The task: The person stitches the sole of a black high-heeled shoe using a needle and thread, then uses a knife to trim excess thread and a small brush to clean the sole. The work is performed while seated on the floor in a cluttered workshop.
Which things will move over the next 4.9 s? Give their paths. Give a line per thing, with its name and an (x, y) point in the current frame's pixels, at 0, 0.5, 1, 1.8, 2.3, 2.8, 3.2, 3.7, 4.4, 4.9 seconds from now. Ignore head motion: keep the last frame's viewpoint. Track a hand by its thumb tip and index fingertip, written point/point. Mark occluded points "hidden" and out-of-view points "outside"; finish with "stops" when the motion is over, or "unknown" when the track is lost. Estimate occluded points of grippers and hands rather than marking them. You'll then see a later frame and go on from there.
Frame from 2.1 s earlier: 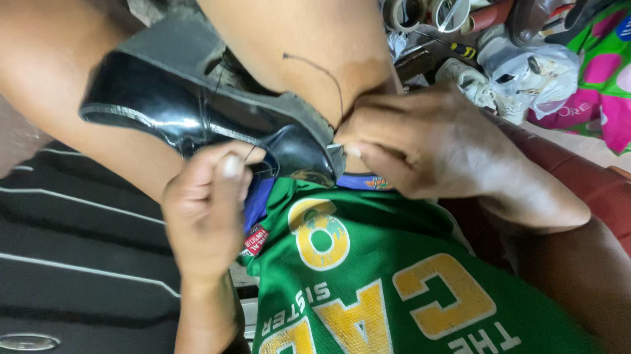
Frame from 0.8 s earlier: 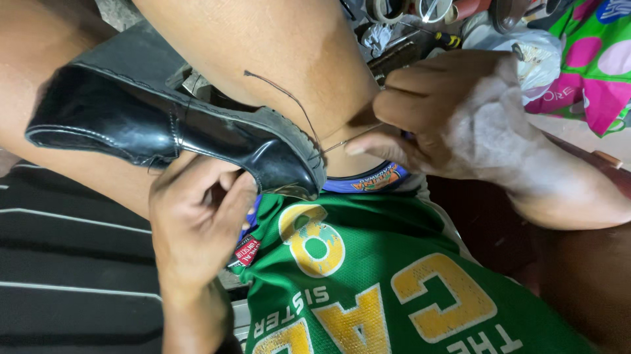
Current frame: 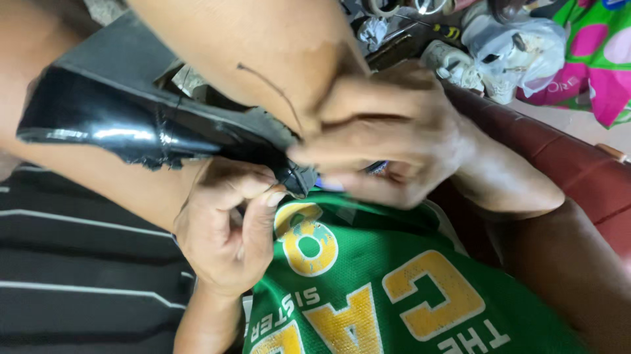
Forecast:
black high-heeled shoe: (158, 113) (153, 106) (162, 100) (155, 106) (178, 108) (184, 110) (171, 108) (168, 99) (165, 108) (176, 115)
wooden-handled stitching awl: hidden hidden (336, 164) (339, 160) (340, 157) (349, 156) (338, 152) (353, 141) (384, 120) (339, 158)
black thread: (288, 103) (325, 124) (279, 169) (301, 185) (309, 87) (199, 192) (309, 75) (295, 84) (334, 155) (141, 205)
left hand: (271, 182)/(255, 180) (259, 171)/(241, 124) (334, 179)/(278, 97) (322, 179)/(255, 101) (250, 151)/(249, 136) (113, 194)/(113, 232) (255, 161)/(244, 136) (249, 155)/(234, 161) (250, 160)/(243, 138) (269, 178)/(255, 178)
right hand: (317, 181)/(296, 154) (358, 166)/(354, 158) (312, 182)/(319, 167) (342, 161)/(313, 140) (298, 193)/(301, 123) (308, 189)/(309, 125) (303, 201)/(291, 102) (324, 179)/(300, 124) (366, 148)/(375, 161) (314, 173)/(336, 176)

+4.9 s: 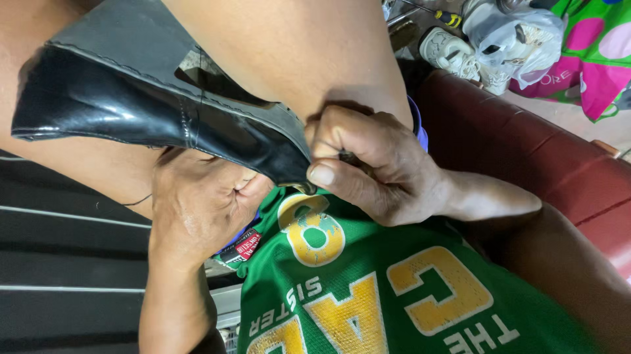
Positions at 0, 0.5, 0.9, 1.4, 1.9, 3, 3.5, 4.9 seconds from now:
black high-heeled shoe: (173, 106) (179, 106) (159, 105) (166, 106) (166, 105) (170, 117) (175, 107) (190, 107)
wooden-handled stitching awl: (345, 155) (377, 104) (390, 80) (368, 154) (410, 108) (339, 170) (435, 105) hidden
black thread: (136, 202) (135, 198) (336, 118) (150, 193) (354, 151) hidden (356, 136) (322, 100)
left hand: (268, 174)/(255, 174) (263, 167)/(238, 185) (305, 182)/(266, 147) (243, 199)/(262, 166) (253, 159)/(238, 161) (254, 182)/(223, 202) (288, 212)/(252, 161) (316, 175)/(278, 142)
right hand: (320, 171)/(341, 174) (353, 121)/(376, 144) (379, 90)/(349, 93) (322, 172)/(326, 149) (396, 128)/(393, 145) (308, 187)/(325, 188) (457, 106)/(388, 108) (359, 158)/(340, 148)

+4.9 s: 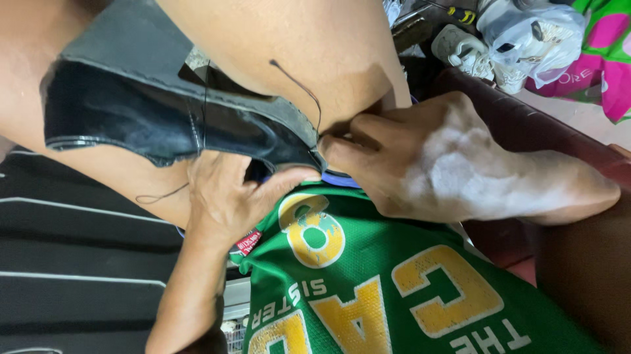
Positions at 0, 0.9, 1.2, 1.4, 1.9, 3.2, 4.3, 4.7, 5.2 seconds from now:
black high-heeled shoe: (185, 110) (162, 109) (162, 109) (169, 110) (146, 113) (162, 122) (160, 109) (161, 108) (139, 93)
wooden-handled stitching awl: hidden (315, 137) (355, 115) (356, 116) (309, 143) (334, 145) (328, 161) (325, 167) (336, 159)
black thread: (314, 98) (155, 203) (128, 217) (136, 218) (279, 81) (284, 107) (308, 175) (282, 199) (239, 196)
left hand: (314, 174)/(274, 142) (96, 222)/(113, 221) (242, 187)/(210, 178) (244, 156)/(217, 154) (178, 182)/(195, 181) (249, 177)/(245, 177) (287, 182)/(283, 175) (222, 208)/(205, 187) (211, 207)/(180, 159)
right hand: (353, 156)/(334, 147) (318, 134)/(334, 128) (329, 131)/(335, 117) (329, 132)/(339, 119) (324, 128)/(329, 133) (318, 173)/(373, 130) (346, 217)/(379, 156) (313, 143)/(288, 115) (314, 144)/(310, 128)

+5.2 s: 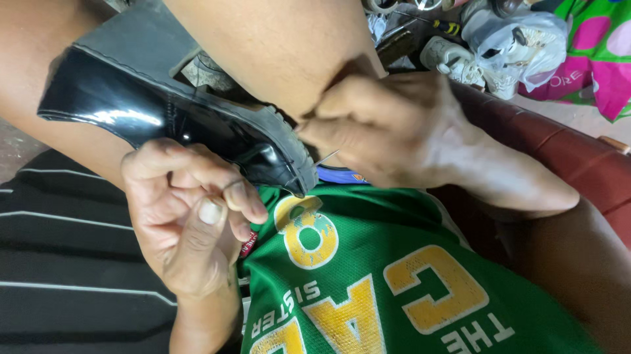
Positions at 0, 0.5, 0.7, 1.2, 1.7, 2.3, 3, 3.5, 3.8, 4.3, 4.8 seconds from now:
black high-heeled shoe: (173, 106) (173, 106) (173, 106) (173, 106) (173, 106) (173, 106) (173, 106) (138, 114) (143, 110) (147, 113) (174, 131)
wooden-handled stitching awl: (329, 155) (331, 148) (329, 141) (290, 146) (333, 166) (314, 150) (319, 110) (357, 53) (363, 109) (366, 133) (367, 143)
black thread: (235, 183) (230, 150) (241, 151) (224, 145) (247, 149) (263, 185) (257, 147) (290, 110) (303, 175) (310, 142) (345, 150)
left hand: (209, 198)/(180, 154) (195, 162)/(171, 120) (214, 160)/(186, 120) (200, 147)/(176, 114) (222, 148)/(203, 121) (316, 174)/(248, 104) (326, 181)/(219, 82) (325, 182)/(214, 105) (318, 181)/(211, 97) (177, 176)/(183, 169) (273, 196)/(270, 184)
right hand: (308, 141)/(304, 125) (327, 144)/(323, 144) (332, 163)/(326, 154) (294, 139)/(295, 130) (334, 171)/(334, 168) (307, 167)/(307, 149) (294, 132)/(287, 104) (322, 62)/(339, 55) (378, 101)/(377, 101) (351, 178)/(331, 107) (321, 209)/(310, 114)

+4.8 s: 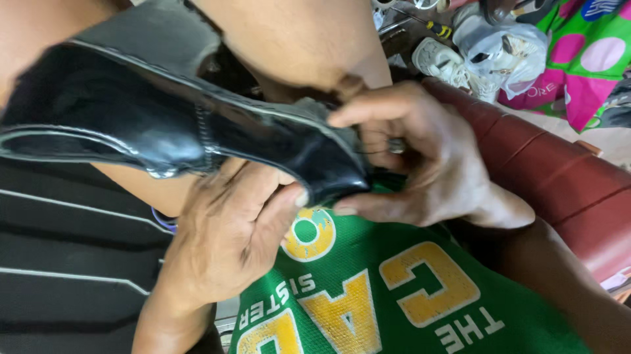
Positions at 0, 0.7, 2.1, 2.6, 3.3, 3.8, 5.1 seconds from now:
black high-heeled shoe: (192, 116) (199, 99) (207, 123) (202, 120) (201, 110) (202, 119) (234, 128)
wooden-handled stitching awl: (395, 146) (349, 133) (325, 170) (336, 131) (354, 118) (338, 127) (341, 157)
black thread: (373, 151) (196, 169) (165, 191) (154, 195) (167, 197) stops
left hand: (292, 194)/(289, 180) (145, 197)/(136, 213) (272, 174)/(261, 179) (215, 177)/(224, 190) (273, 161)/(261, 156) (281, 174)/(273, 174) (281, 177)/(277, 177)
right hand: (338, 209)/(341, 111) (312, 169)/(302, 104) (319, 152)/(312, 146) (337, 143)/(324, 131) (337, 126)/(334, 118) (316, 139)/(323, 130) (319, 173)/(329, 166)

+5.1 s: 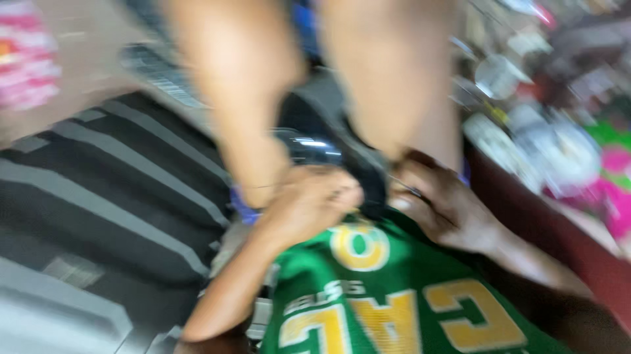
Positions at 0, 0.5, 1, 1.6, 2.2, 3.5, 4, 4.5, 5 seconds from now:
black high-heeled shoe: (330, 148) (332, 155) (332, 158) (295, 145) (295, 143) (300, 143) (301, 142) (298, 146) (304, 145)
wooden-handled stitching awl: (414, 192) (401, 197) (408, 198) (382, 197) (375, 196) (383, 178) (382, 188) (378, 193) hidden
left hand: (356, 196)/(351, 195) (351, 210)/(329, 209) (353, 223)/(350, 203) (342, 209)/(342, 199) (343, 204)/(344, 192) (356, 205)/(331, 188) (360, 208)/(350, 177) (363, 213)/(348, 177) (370, 205)/(353, 168)
right hand: (392, 200)/(401, 196) (385, 206)/(395, 199) (392, 202)/(401, 203) (419, 199)/(393, 188) (406, 210)/(385, 187) (426, 206)/(398, 190) (416, 192)/(395, 177) (410, 200)/(389, 186) (398, 199)/(400, 193)

